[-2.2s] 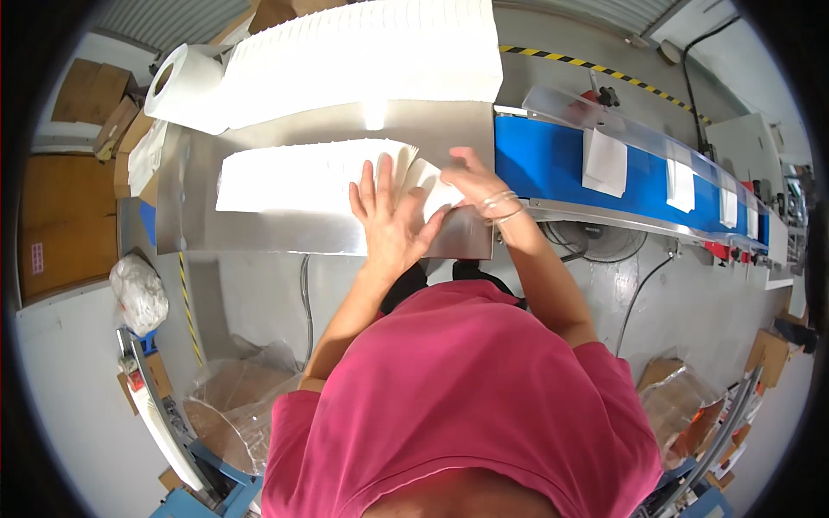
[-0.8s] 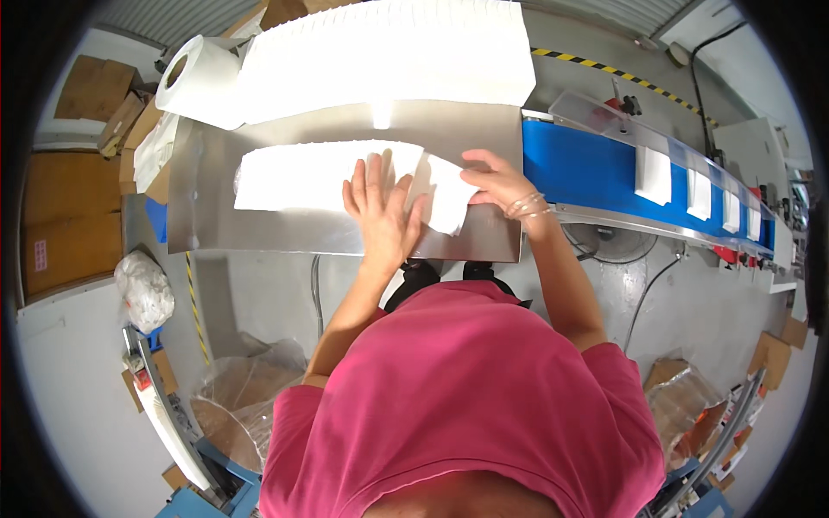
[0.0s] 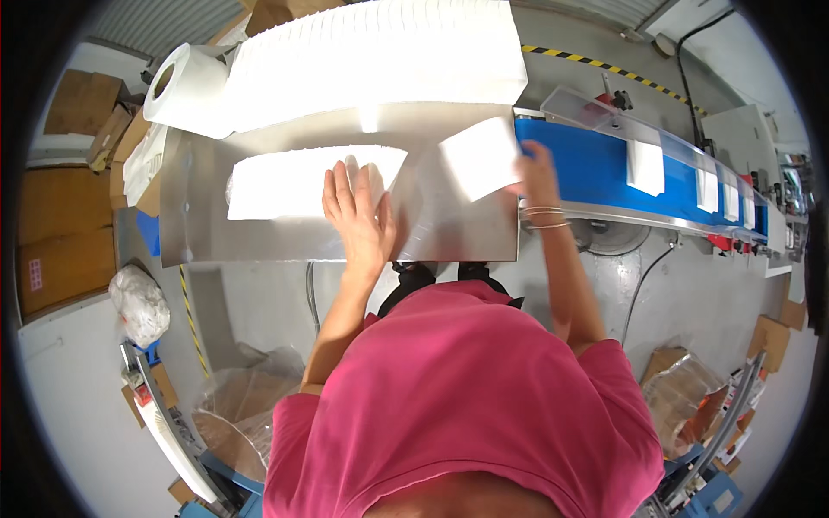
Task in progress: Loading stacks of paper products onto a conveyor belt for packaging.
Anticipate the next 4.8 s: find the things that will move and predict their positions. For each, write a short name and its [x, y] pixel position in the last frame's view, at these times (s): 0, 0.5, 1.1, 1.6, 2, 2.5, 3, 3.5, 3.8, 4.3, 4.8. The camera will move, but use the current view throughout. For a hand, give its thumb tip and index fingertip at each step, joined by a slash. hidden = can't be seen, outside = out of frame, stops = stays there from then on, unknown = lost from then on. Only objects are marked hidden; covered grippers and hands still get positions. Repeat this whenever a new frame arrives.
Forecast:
small white napkin stack: [481, 158] [693, 184] [693, 184] [693, 184] [693, 184] [693, 184] [693, 184] hidden hidden hidden hidden
small white napkin stack: hidden [411, 191] [639, 163] [639, 163] [639, 163] [639, 163] [639, 163] [639, 163] [639, 163] hidden hidden
small white napkin stack: hidden hidden [370, 174] [545, 137] [676, 169] [676, 169] [676, 169] [676, 169] [676, 169] [676, 169] hidden
small white napkin stack: hidden hidden hidden hidden [380, 178] [659, 163] stops
small white napkin stack: hidden hidden hidden hidden hidden [359, 170] [672, 177] stops
small white napkin stack: hidden hidden hidden hidden hidden hidden [494, 145] [608, 154] stops
small white napkin stack: hidden hidden hidden hidden hidden hidden hidden [324, 185] [516, 129] [551, 138] [551, 138]
small white napkin stack: hidden hidden hidden hidden hidden hidden hidden hidden hidden [348, 170] [595, 160]
left hand: [388, 199]/[377, 175] [399, 205]/[395, 186] [380, 205]/[379, 188] [352, 201]/[350, 176] [365, 200]/[360, 189] [346, 200]/[347, 179] [322, 196]/[314, 172] [347, 199]/[335, 184] [308, 201]/[304, 178] [313, 194]/[299, 181] [313, 203]/[314, 185]
right hand: [515, 161]/[522, 146] [429, 169]/[442, 152] [409, 161]/[432, 151] [560, 151]/[584, 135] [431, 165]/[440, 146] [504, 146]/[531, 125] [527, 155]/[537, 143] [372, 163]/[390, 150] [561, 148]/[580, 131] [420, 164]/[429, 144] [356, 144]/[389, 147]

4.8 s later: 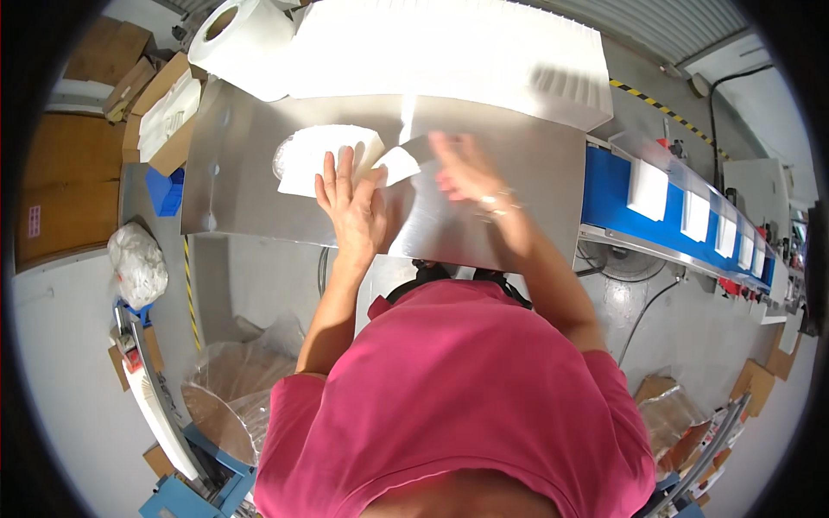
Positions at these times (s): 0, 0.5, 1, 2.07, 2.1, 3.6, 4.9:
long row of folded white napkins: [326, 158] [326, 158] [326, 158] [468, 178] [469, 177] [501, 172] hidden
small white napkin stack: [396, 164] [762, 264] [762, 264] [762, 264] [762, 264] hidden hidden
small white napkin stack: hidden [592, 171] [747, 250] [747, 250] [747, 250] hidden hidden
small white napkin stack: hidden hidden [385, 168] [707, 223] [707, 223] [707, 223] hidden
small white napkin stack: hidden hidden hidden [519, 193] [520, 193] [754, 260] hidden
left hand: [373, 190]/[380, 171] [342, 183]/[337, 155] [381, 188]/[376, 175] [494, 221]/[513, 200] [497, 222]/[514, 201] [512, 208]/[531, 183] [204, 325]/[194, 322]
right hand: [432, 137]/[455, 144] [605, 181]/[614, 169] [396, 159]/[412, 142] [527, 176]/[525, 176] [523, 176]/[523, 174] [599, 196]/[583, 205] [181, 295]/[166, 287]

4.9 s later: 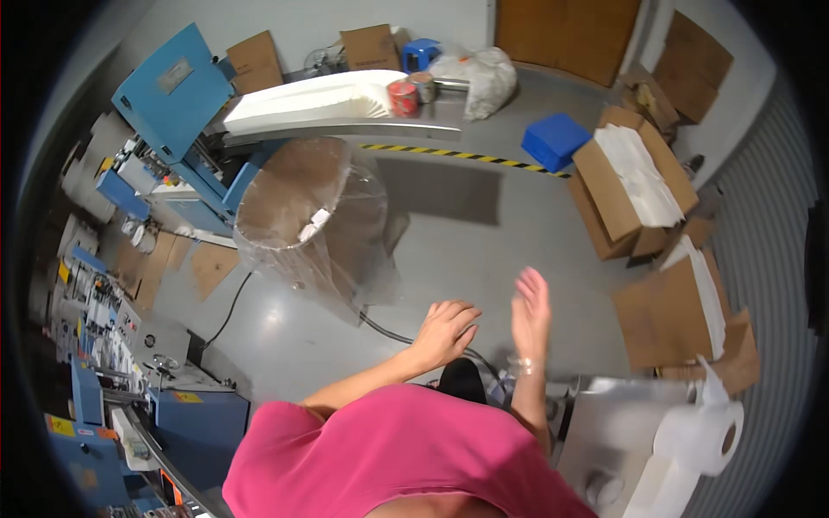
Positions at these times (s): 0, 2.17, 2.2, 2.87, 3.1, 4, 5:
long row of folded white napkins: [356, 84] [356, 84] [356, 84] [362, 95] [361, 100] [360, 101] [366, 114]
can with colorful red lid: [403, 97] [356, 103] [359, 98] [362, 109] [372, 116] [365, 103] [365, 103]
left hand: [475, 330]/[481, 314] [350, 115]/[342, 94] [355, 111]/[341, 88] [401, 101]/[385, 82] [380, 119]/[370, 103] [306, 102]/[304, 102] [308, 93]/[295, 100]
right hand: [518, 298]/[530, 269] [385, 105]/[381, 89] [395, 96]/[390, 80] [407, 99]/[414, 109] [408, 87]/[405, 107] [397, 95]/[402, 101] [400, 99]/[403, 100]

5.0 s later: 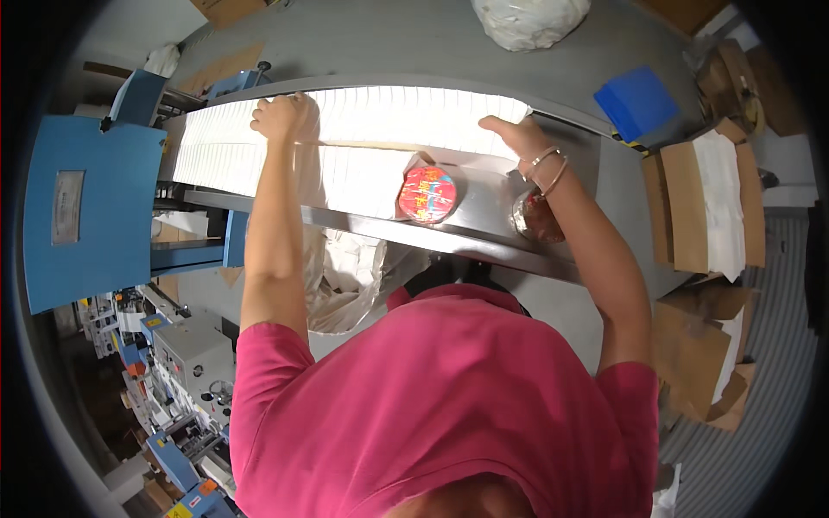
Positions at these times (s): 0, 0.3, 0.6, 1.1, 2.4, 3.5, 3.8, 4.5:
long row of folded white napkins: [414, 120] [435, 126] [464, 133] [470, 133] outside outside outside outside
left hand: [301, 93]/[282, 103] [319, 98]/[306, 108] [357, 98]/[347, 102] [379, 95]/[376, 104] [619, 449]/[645, 429] outside/[580, 515] outside outside
right hand: [486, 124]/[487, 116] [498, 135]/[499, 124] [550, 144]/[541, 140] [582, 152]/[576, 149] outside outside outside outside

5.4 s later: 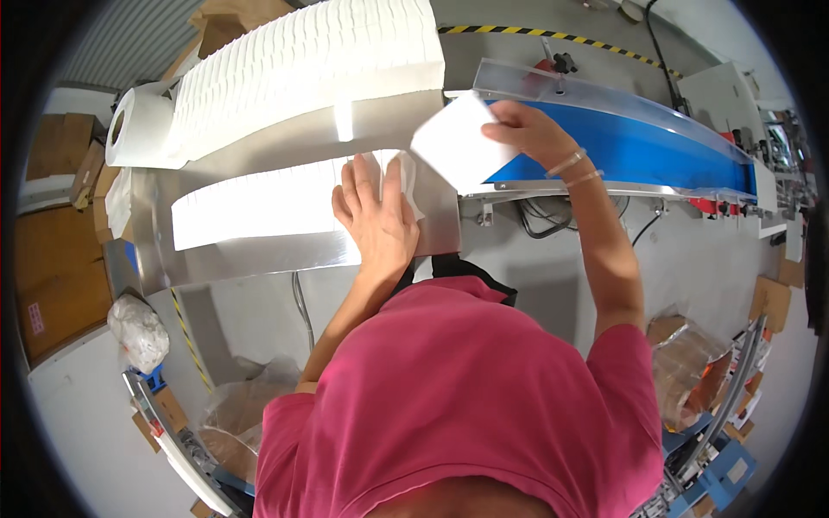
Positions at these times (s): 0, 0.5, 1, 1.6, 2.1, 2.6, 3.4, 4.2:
small white napkin stack: [464, 142] [715, 171] [715, 171] [715, 171] [715, 171] hidden hidden hidden
small white napkin stack: hidden [400, 168] [548, 126] [696, 165] [696, 165] [696, 165] [696, 165] hidden
small white napkin stack: hidden hidden hidden [528, 123] [674, 157] stops
small white napkin stack: hidden hidden hidden hidden [475, 131] [686, 154] stops
small white napkin stack: hidden hidden hidden hidden hidden [399, 163] [703, 155] [703, 155]
small white napkin stack: hidden hidden hidden hidden hidden hidden [474, 128] [673, 145]
left hand: [400, 203]/[398, 169] [405, 203]/[404, 171] [385, 203]/[375, 175] [375, 202]/[364, 175] [368, 202]/[351, 176] [370, 208]/[341, 179] [337, 207]/[326, 181] [329, 211]/[327, 188]
right hand: [484, 128]/[482, 127] [463, 147]/[489, 133] [561, 138]/[583, 119] [553, 136]/[573, 119] [516, 142]/[530, 125] [461, 154]/[469, 130] [517, 136]/[526, 111] [491, 125]/[525, 102]

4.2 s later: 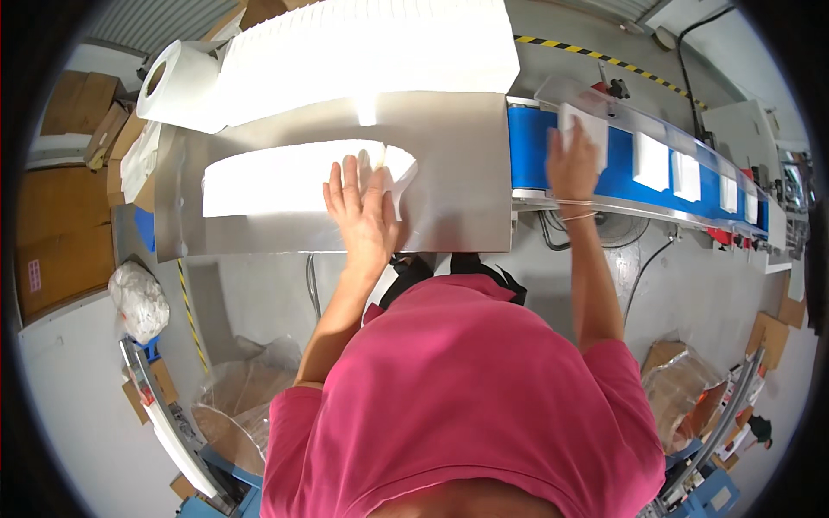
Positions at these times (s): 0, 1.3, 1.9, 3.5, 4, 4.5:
small white napkin stack: [583, 136] [685, 159] [685, 159] hidden hidden hidden
small white napkin stack: hidden [539, 127] [704, 164] stops
small white napkin stack: hidden hidden [532, 127] [670, 149] stops
small white napkin stack: hidden hidden hidden [512, 118] [579, 133] [579, 133]
small white napkin stack: hidden hidden hidden hidden [398, 165] [566, 130]
left hand: [382, 197]/[384, 173] [356, 195]/[354, 168] [344, 189]/[342, 165] [315, 197]/[308, 172] [314, 191]/[302, 173] [320, 202]/[321, 187]
right hand: [545, 135]/[577, 119] [552, 133]/[578, 115] [563, 141]/[582, 126] [571, 137]/[586, 121] [438, 166]/[435, 155] [376, 148]/[401, 137]

